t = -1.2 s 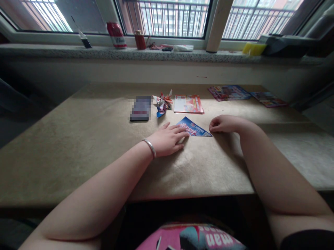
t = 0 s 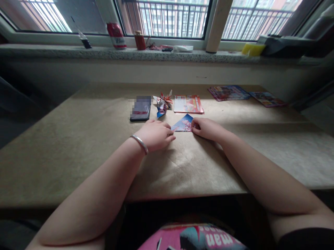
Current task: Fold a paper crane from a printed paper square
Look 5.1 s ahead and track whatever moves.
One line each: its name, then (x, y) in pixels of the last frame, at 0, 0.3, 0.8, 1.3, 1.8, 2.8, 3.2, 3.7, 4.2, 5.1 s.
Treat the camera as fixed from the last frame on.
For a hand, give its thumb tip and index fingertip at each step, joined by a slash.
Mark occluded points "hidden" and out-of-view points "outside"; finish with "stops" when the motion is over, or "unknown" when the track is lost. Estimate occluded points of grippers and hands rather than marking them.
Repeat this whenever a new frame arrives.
blue and red printed paper square: (185, 125) (185, 125) (185, 125) (184, 123) (183, 122) (180, 118) (182, 121) (186, 126) (189, 127) (185, 124)
left hand: (175, 137)/(172, 138) (170, 134)/(166, 138) (168, 129)/(166, 128) (177, 129)/(174, 132) (183, 126)/(180, 129) (168, 118)/(167, 121) (175, 121)/(174, 123) (182, 125)/(181, 127) (181, 126)/(180, 127) (166, 122)/(166, 123)
right hand: (192, 129)/(193, 129) (192, 129)/(193, 129) (192, 130)/(193, 130) (189, 130)/(188, 131) (187, 128)/(186, 128) (207, 120)/(206, 119) (194, 121)/(192, 122) (187, 126)/(187, 127) (186, 127)/(187, 129) (194, 125)/(194, 126)

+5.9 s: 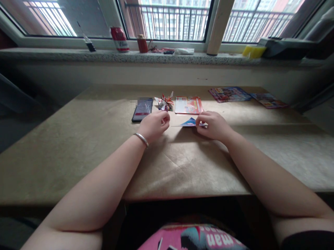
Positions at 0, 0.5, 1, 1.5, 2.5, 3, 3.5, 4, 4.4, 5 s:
blue and red printed paper square: (188, 124) (182, 131) (182, 131) (182, 132) (188, 139) (185, 123) (184, 122) (184, 123) (184, 127) (190, 130)
left hand: (168, 122)/(168, 123) (176, 132)/(178, 127) (178, 138)/(179, 120) (176, 129)/(181, 117) (182, 130)/(181, 114) (179, 129)/(182, 118) (178, 126)/(179, 124) (179, 126)/(179, 125) (179, 129)/(179, 128) (170, 137)/(173, 139)
right hand: (199, 126)/(197, 127) (191, 135)/(190, 138) (192, 133)/(189, 126) (192, 131)/(188, 122) (181, 133)/(184, 129) (188, 132)/(187, 133) (187, 132)/(189, 134) (185, 130)/(190, 132) (186, 127)/(191, 130) (201, 125)/(202, 126)

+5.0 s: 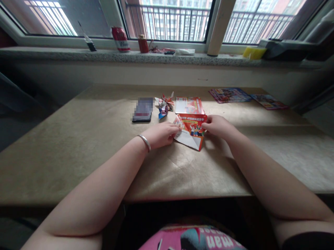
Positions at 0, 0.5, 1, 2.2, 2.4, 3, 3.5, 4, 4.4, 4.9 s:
left hand: (170, 138)/(174, 139) (178, 140)/(182, 133) (183, 143)/(188, 131) (180, 142)/(184, 127) (180, 146)/(185, 130) (180, 138)/(182, 138) (181, 134)/(179, 136) (182, 132)/(183, 123) (183, 132)/(182, 115) (182, 126)/(183, 119)
right hand: (201, 126)/(203, 127) (200, 132)/(205, 128) (192, 137)/(188, 130) (199, 141)/(184, 137) (200, 140)/(185, 139) (197, 137)/(189, 140) (194, 136)/(196, 141) (190, 127)/(193, 131) (191, 125)/(192, 128) (188, 125)/(191, 126)

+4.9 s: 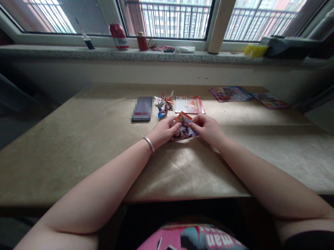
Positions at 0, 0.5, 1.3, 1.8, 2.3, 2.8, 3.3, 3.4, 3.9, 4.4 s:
blue and red printed paper square: (184, 128) (180, 132) (177, 131) (176, 134) (180, 131) (184, 132) stops
left hand: (182, 126)/(184, 118) (181, 118)/(183, 124) (178, 128)/(177, 117) (171, 128)/(170, 110) (179, 119)/(181, 122) (183, 126)/(180, 118) (185, 123)/(183, 121) (185, 123)/(183, 121) (186, 124)/(183, 124) (187, 123)/(182, 125)
right hand: (188, 125)/(192, 126) (189, 126)/(192, 127) (190, 136)/(187, 136) (190, 141)/(185, 142) (188, 128)/(188, 129) (186, 129)/(189, 124) (186, 125)/(186, 126) stops

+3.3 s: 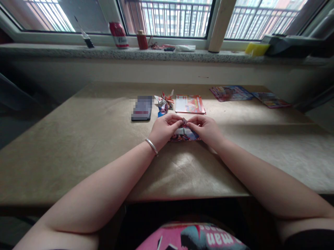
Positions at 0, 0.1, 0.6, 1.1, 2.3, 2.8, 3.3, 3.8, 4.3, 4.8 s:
blue and red printed paper square: (184, 132) (184, 132) (185, 133) (185, 133) (188, 138) (187, 136) (193, 130) stops
left hand: (185, 122)/(183, 120) (185, 122)/(183, 121) (186, 123)/(183, 124) (187, 123)/(183, 124) (187, 131)/(182, 135) (184, 130)/(181, 129) (189, 135)/(189, 131) (187, 140)/(189, 132) (185, 143)/(190, 137) (184, 144)/(189, 139)

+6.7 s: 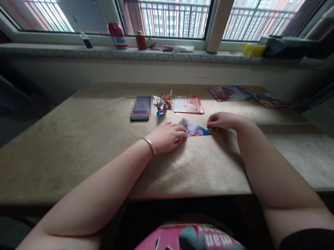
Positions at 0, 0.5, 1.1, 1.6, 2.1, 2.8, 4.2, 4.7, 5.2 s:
blue and red printed paper square: (190, 128) (189, 124) (186, 126) (185, 127) (184, 127) (186, 126) (188, 124) (184, 122) (178, 113)
left hand: (182, 141)/(188, 138) (185, 141)/(193, 133) (180, 137)/(183, 135) (171, 136)/(171, 139) (163, 135)/(162, 138) (182, 134)/(186, 130) (183, 122)/(180, 126) (177, 119)/(175, 123) (164, 109)/(163, 112)
right hand: (207, 127)/(209, 129) (192, 132)/(195, 131) (191, 133)/(196, 132) (191, 134)/(196, 132) (192, 134)/(197, 132) (191, 133)/(189, 132) (189, 124)/(188, 125) (192, 123)/(191, 124) (202, 118)/(201, 117)

